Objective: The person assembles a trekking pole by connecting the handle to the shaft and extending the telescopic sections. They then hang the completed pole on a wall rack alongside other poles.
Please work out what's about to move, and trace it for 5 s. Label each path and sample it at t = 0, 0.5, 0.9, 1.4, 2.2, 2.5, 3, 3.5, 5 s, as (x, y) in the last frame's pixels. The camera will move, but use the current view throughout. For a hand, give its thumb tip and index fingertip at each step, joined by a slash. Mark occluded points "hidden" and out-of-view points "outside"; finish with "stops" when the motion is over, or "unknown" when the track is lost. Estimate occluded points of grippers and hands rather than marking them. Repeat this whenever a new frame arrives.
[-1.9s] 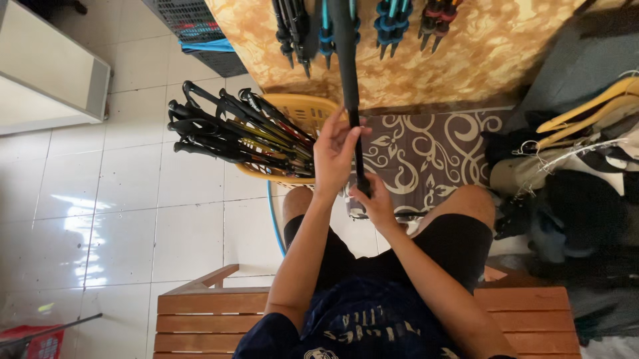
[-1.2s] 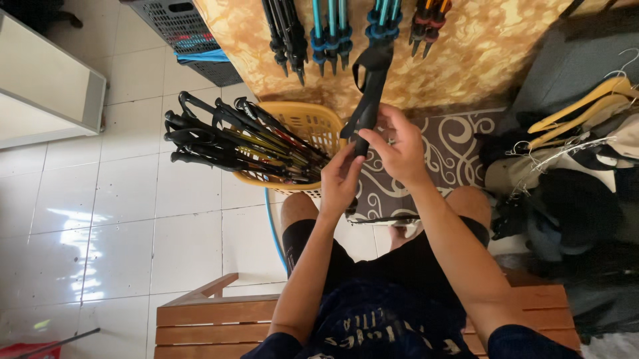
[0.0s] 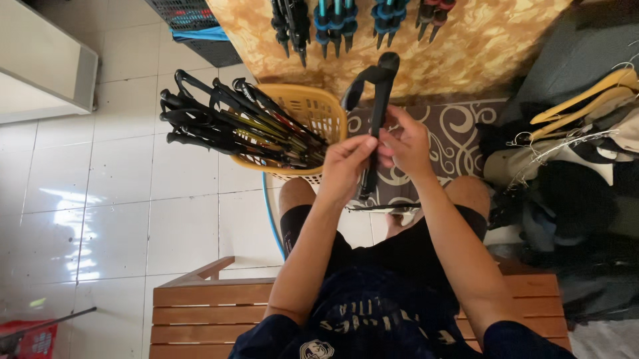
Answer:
black trekking pole with wrist strap: (375, 135) (376, 133) (378, 132) (365, 140) (364, 143) (362, 147) (354, 152) (352, 151) (363, 157)
left hand: (380, 139)/(384, 134) (374, 137)/(382, 133) (365, 135)/(392, 132) (365, 117)/(373, 105) (367, 120)/(367, 98) (362, 118)/(362, 96) (351, 113)/(353, 96) (353, 123)/(356, 93) (366, 142)/(369, 144)
right hand: (381, 127)/(383, 108) (378, 126)/(385, 105) (381, 123)/(385, 106) (366, 140)/(371, 120) (382, 128)/(378, 136) (373, 139)/(372, 135) (376, 144)/(390, 123) (383, 155)/(381, 144) (413, 115)/(403, 133)

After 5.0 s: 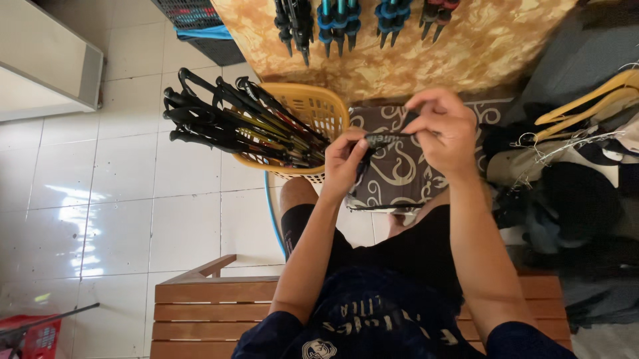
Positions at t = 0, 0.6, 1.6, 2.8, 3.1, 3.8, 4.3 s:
black trekking pole with wrist strap: (363, 155) (362, 161) (380, 157) (397, 159) (384, 154) (380, 140) (358, 137)
left hand: (367, 139)/(369, 142) (383, 151)/(367, 152) (400, 154)/(390, 140) (406, 168)/(400, 139) (408, 160)/(393, 148) (379, 96)/(385, 104) (358, 105)/(352, 91)
right hand: (414, 113)/(403, 130) (440, 104)/(448, 107) (417, 93)/(421, 85) (456, 71)/(452, 68) (405, 87)/(411, 82) (402, 97)/(404, 92) (351, 86)/(365, 81)

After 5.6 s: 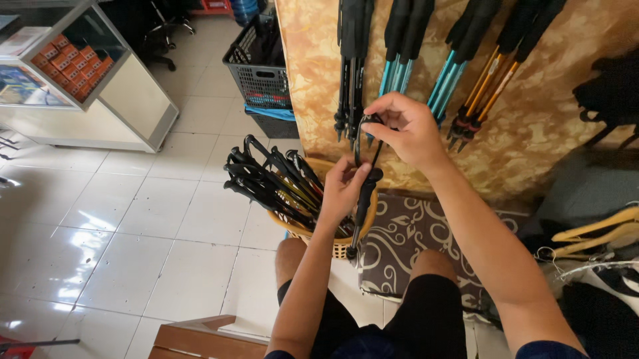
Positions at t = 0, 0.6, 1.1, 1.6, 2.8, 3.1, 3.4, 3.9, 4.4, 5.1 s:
black trekking pole with wrist strap: (364, 196) (359, 175) (352, 138) (357, 87) (358, 36) (344, 86) stops
left hand: (369, 165)/(369, 163) (359, 128)/(346, 99) (362, 16)/outside outside outside outside (349, 47)/(350, 33) (338, 161)/(339, 152) (307, 193)/(305, 187) (262, 206)/(235, 210)
right hand: (368, 127)/(368, 110) (362, 79)/(366, 63) (361, 9)/outside outside outside outside (350, 39)/(352, 33) (337, 156)/(338, 154) (307, 190)/(308, 187) (258, 200)/(257, 197)

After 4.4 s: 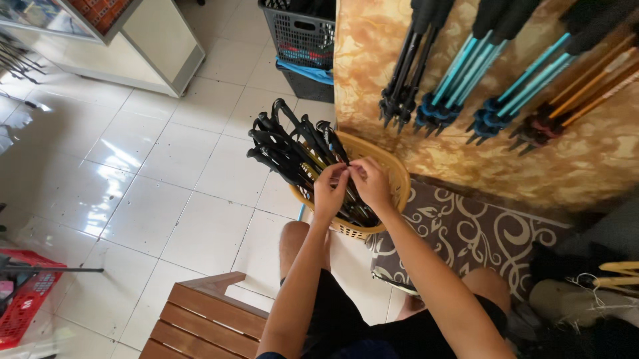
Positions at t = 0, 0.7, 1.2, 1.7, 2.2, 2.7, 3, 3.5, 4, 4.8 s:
black and silver trekking pole: (300, 191) (300, 191) (307, 189) (328, 167) (399, 155) (454, 156) (471, 136) (413, 164) (420, 203) (430, 213)
left hand: (347, 170)/(345, 163) (292, 170)/(263, 169) (290, 170)/(285, 171) (337, 157)/(327, 149) (411, 172)/(406, 169) (441, 183)/(439, 169) (474, 180)/(475, 170) (453, 176)/(437, 203) (481, 210)/(470, 192) (468, 193)/(483, 194)
right hand: (347, 167)/(349, 164) (289, 164)/(289, 161) (291, 168)/(288, 160) (318, 144)/(320, 133) (422, 125)/(431, 114) (540, 120)/(553, 112) (508, 165)/(528, 139) (469, 197)/(472, 184) (493, 199)/(508, 187) (472, 208)/(485, 195)

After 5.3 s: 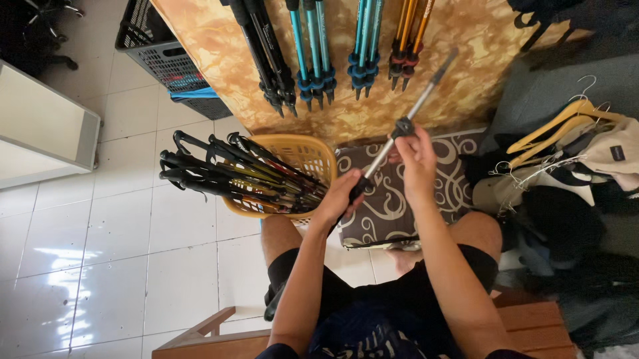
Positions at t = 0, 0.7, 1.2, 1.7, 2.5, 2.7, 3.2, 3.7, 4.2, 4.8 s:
black and silver trekking pole: (354, 191) (352, 201) (347, 198) (348, 200) (337, 222) (337, 223) (334, 222) (334, 223) (333, 221) (346, 200)
left hand: (357, 171)/(368, 172) (387, 176)/(379, 165) (377, 168)/(376, 169) (372, 167)/(374, 173) (384, 180)/(382, 165) (382, 176)/(385, 166) (374, 172)/(386, 168) (372, 172)/(387, 170) (368, 168)/(380, 180) (361, 200)/(359, 188)
right hand: (399, 139)/(409, 125) (383, 147)/(389, 139) (380, 158)/(376, 142) (388, 156)/(382, 140) (399, 138)/(406, 134) (392, 147)/(398, 141) (387, 147)/(398, 146) (380, 154)/(387, 147) (375, 162)/(377, 151) (399, 130)/(409, 129)

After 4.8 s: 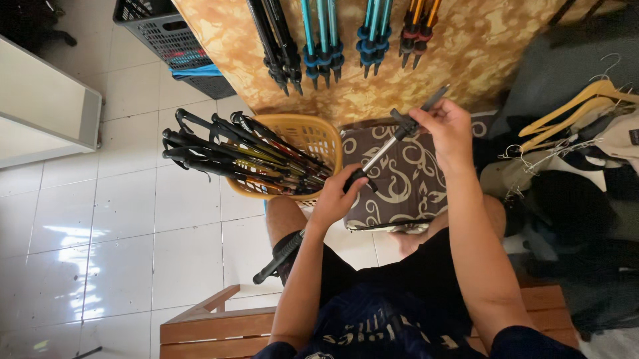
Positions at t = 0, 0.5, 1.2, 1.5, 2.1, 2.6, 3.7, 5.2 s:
black and silver trekking pole: (351, 182) (359, 183) (362, 186) (362, 187) (360, 184) (358, 185) (352, 188) (342, 207)
left hand: (366, 182)/(365, 169) (376, 180)/(376, 168) (378, 179)/(375, 170) (377, 176)/(384, 171) (382, 170)/(380, 163) (381, 172)/(381, 167) (366, 176)/(367, 180) (371, 180)/(363, 184)
right hand: (408, 109)/(419, 109) (426, 110)/(424, 101) (404, 122)/(417, 112) (401, 136)/(411, 120) (395, 129)/(405, 116) (392, 137)/(400, 118) (373, 145)/(379, 136) (378, 155)/(382, 150)

